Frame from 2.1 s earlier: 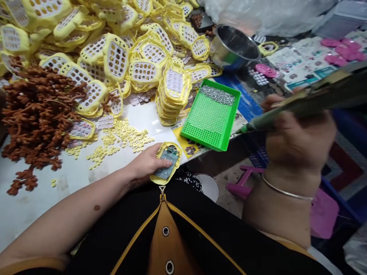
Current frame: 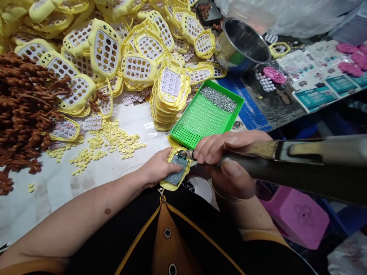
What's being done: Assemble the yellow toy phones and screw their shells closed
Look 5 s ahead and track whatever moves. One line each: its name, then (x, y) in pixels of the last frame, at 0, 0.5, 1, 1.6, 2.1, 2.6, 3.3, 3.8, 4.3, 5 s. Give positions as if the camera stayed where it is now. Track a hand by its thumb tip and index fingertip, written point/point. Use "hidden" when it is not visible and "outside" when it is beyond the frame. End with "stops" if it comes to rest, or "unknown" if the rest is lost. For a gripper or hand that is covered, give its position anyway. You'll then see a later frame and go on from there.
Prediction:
yellow back shell with circuit board: (175, 170) (175, 170) (175, 169) (176, 167) (159, 157) (158, 159) (158, 158) (158, 161) (95, 188) (53, 193)
electric screwdriver: (287, 164) (274, 150) hidden (322, 126) (288, 180) (256, 211) (239, 213) hidden (175, 164) (175, 164)
left hand: (186, 170)/(183, 158) (185, 170)/(184, 160) (185, 170)/(182, 159) (187, 169)/(183, 157) (169, 154)/(161, 144) (166, 157)/(162, 145) (167, 158)/(162, 146) (167, 161)/(164, 150) (99, 186)/(105, 170) (51, 191)/(68, 172)
right hand: (222, 166)/(235, 146) (193, 154)/(197, 146) (269, 145)/(277, 135) (237, 127)/(245, 118) (219, 171)/(224, 149) (197, 199)/(203, 189) (176, 197)/(182, 196) (231, 210)/(249, 188) (130, 175)/(124, 165) (97, 109)/(98, 105)

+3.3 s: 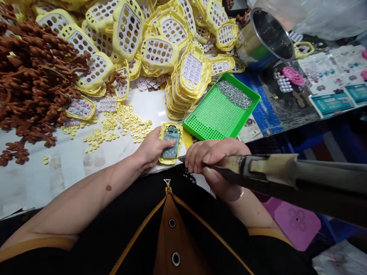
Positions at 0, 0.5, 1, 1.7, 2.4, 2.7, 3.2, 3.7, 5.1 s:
yellow back shell with circuit board: (170, 144) (170, 147) (109, 165) (69, 164) (76, 168) (83, 169) (96, 169) (102, 173) (105, 177)
electric screwdriver: (281, 176) hidden (213, 131) stops
brown plastic antler: hidden hidden hidden (112, 91) (99, 137) (103, 123) (104, 134) (111, 139) (109, 147)
brown plastic antler: hidden hidden hidden hidden hidden (104, 141) hidden hidden (119, 157)
left hand: (180, 143)/(175, 132) (180, 147)/(176, 136) (113, 162)/(118, 149) (68, 161)/(82, 146) (80, 163)/(88, 148) (88, 166)/(95, 151) (102, 168)/(108, 155) (107, 171)/(113, 158) (111, 177)/(118, 164)
right hand: (201, 170)/(209, 169) (261, 182)/(286, 160) (150, 151)/(146, 140) (112, 89)/(113, 85) (96, 150)/(101, 133) (101, 141)/(107, 138) (108, 148)/(112, 145) (120, 149)/(120, 152) (116, 157)/(121, 153)

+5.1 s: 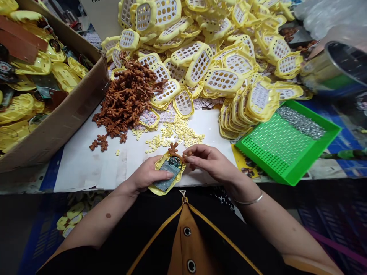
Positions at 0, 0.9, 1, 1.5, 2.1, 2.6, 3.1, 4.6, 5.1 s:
yellow back shell with circuit board: (167, 174) (174, 159) (175, 158) (141, 152) (154, 169) (145, 149) (158, 151) (169, 159) (170, 165)
yellow front shell with keypad: (261, 99) (258, 95) (258, 94) (252, 94) (181, 167) (186, 153) (170, 150) (175, 166) (176, 173)
brown plastic antler: (173, 149) (176, 130) (176, 129) (134, 118) (160, 136) (132, 123) (158, 123) (152, 140) (155, 142)
brown plastic antler: (185, 159) (193, 136) (192, 135) (151, 118) (179, 148) (147, 119) (165, 122) (169, 137) (171, 142)
left hand: (176, 175)/(175, 165) (184, 156)/(183, 151) (185, 155)/(182, 149) (149, 148)/(151, 138) (161, 171)/(171, 157) (133, 139)/(153, 129) (154, 135)/(157, 125) (168, 149)/(173, 143) (169, 150)/(173, 148)
right hand: (186, 158)/(184, 156) (255, 109)/(250, 109) (257, 109)/(249, 112) (240, 124)/(235, 124) (199, 155)/(177, 153) (192, 163)/(176, 158) (163, 163)/(163, 147) (171, 163)/(169, 164) (173, 164)/(174, 171)

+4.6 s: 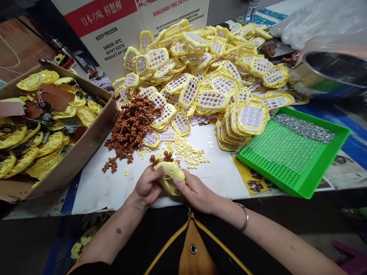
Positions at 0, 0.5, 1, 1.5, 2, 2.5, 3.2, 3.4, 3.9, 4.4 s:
yellow back shell with circuit board: (170, 177) (172, 182) (172, 176) (174, 180) (178, 174) (182, 177) (174, 168) (167, 175) (166, 180) (176, 174)
yellow front shell with keypad: (177, 183) (178, 190) (176, 171) (179, 173) (183, 169) (186, 171) (177, 164) (170, 170) (168, 175) (181, 173)
brown plastic antler: (154, 160) (156, 162) (159, 167) (162, 168) (164, 164) (163, 161) (160, 150) hidden hidden hidden
brown plastic antler: (169, 157) (171, 160) (175, 167) (176, 167) (178, 162) (171, 157) (163, 147) (153, 150) (148, 154) (163, 151)
left hand: (167, 168)/(173, 162) (168, 169)/(173, 166) (177, 179)/(179, 162) (182, 179)/(182, 165) (183, 174)/(181, 162) (175, 169)/(180, 162) (169, 161)/(173, 156) (153, 159)/(167, 156) (144, 155)/(168, 156) (178, 167)/(172, 152)
right hand: (172, 180)/(173, 181) (174, 182)/(177, 188) (179, 180)/(170, 174) (181, 176)/(177, 181) (184, 175)/(176, 170) (186, 181)/(188, 186) (178, 182)/(177, 170) (173, 201)/(173, 169) (179, 207)/(183, 173) (187, 186)/(182, 169)

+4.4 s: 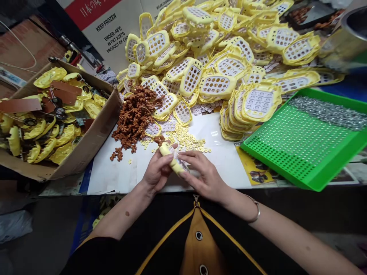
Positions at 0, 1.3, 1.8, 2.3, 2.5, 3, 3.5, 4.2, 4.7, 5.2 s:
yellow back shell with circuit board: (172, 162) (177, 178) (175, 180) (172, 173) (171, 174) (168, 176) (166, 176) (162, 172) (160, 165) (150, 164)
yellow front shell with keypad: (176, 160) (183, 178) (182, 181) (177, 171) (177, 173) (175, 176) (174, 177) (172, 174) (176, 165) (197, 147)
brown plastic antler: hidden (178, 157) (176, 162) (168, 150) (167, 152) (164, 156) (167, 157) (167, 156) (155, 151) (139, 145)
brown plastic antler: (159, 140) (167, 176) (164, 182) (160, 162) (160, 164) (158, 170) (160, 175) (165, 173) (156, 161) (150, 141)
left hand: (173, 154)/(170, 141) (177, 195)/(183, 156) (174, 203)/(180, 161) (170, 182)/(175, 152) (171, 183)/(174, 153) (170, 188)/(170, 155) (168, 198)/(170, 154) (171, 194)/(174, 156) (168, 179)/(164, 156) (139, 152)/(156, 147)
right hand: (181, 173)/(177, 157) (183, 195)/(187, 174) (185, 185)/(196, 177) (179, 176)/(184, 171) (178, 177)/(184, 172) (176, 178)/(180, 174) (173, 178)/(170, 164) (169, 163)/(175, 164) (175, 158)/(182, 159) (194, 152)/(198, 151)

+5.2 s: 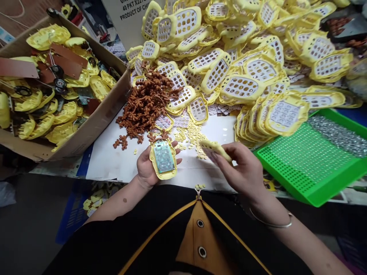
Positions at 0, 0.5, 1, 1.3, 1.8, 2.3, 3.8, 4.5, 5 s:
yellow back shell with circuit board: (163, 160) (159, 168) (154, 165) (145, 169) (145, 169) (145, 169) (145, 169) (145, 169) (154, 166)
yellow front shell with keypad: (216, 150) (210, 155) (204, 160) (176, 149) (167, 154) (167, 154) (169, 156) (184, 168) (199, 157)
brown plastic antler: (153, 137) (155, 145) (156, 147) hidden hidden hidden hidden hidden (156, 146)
brown plastic antler: (165, 135) (167, 146) (165, 150) hidden hidden hidden hidden hidden (166, 150)
small yellow three-button piece: (199, 187) (199, 187) (198, 185) (198, 184) (198, 182) (200, 174) (174, 169) (185, 178) (198, 171)
left hand: (153, 145)/(168, 141) (166, 162)/(160, 147) (163, 163)/(154, 141) (181, 161)/(179, 128) (148, 132)/(175, 133) (151, 132)/(177, 131) (153, 136)/(177, 135) (183, 153)/(184, 155) (158, 159)/(147, 144)
right hand: (213, 154)/(216, 153) (213, 161)/(204, 159) (203, 171)/(201, 176) (183, 170)/(176, 161) (202, 183)/(198, 181) (209, 178)/(207, 167) (187, 176)/(183, 163) (197, 165)/(173, 162) (215, 157)/(188, 154)

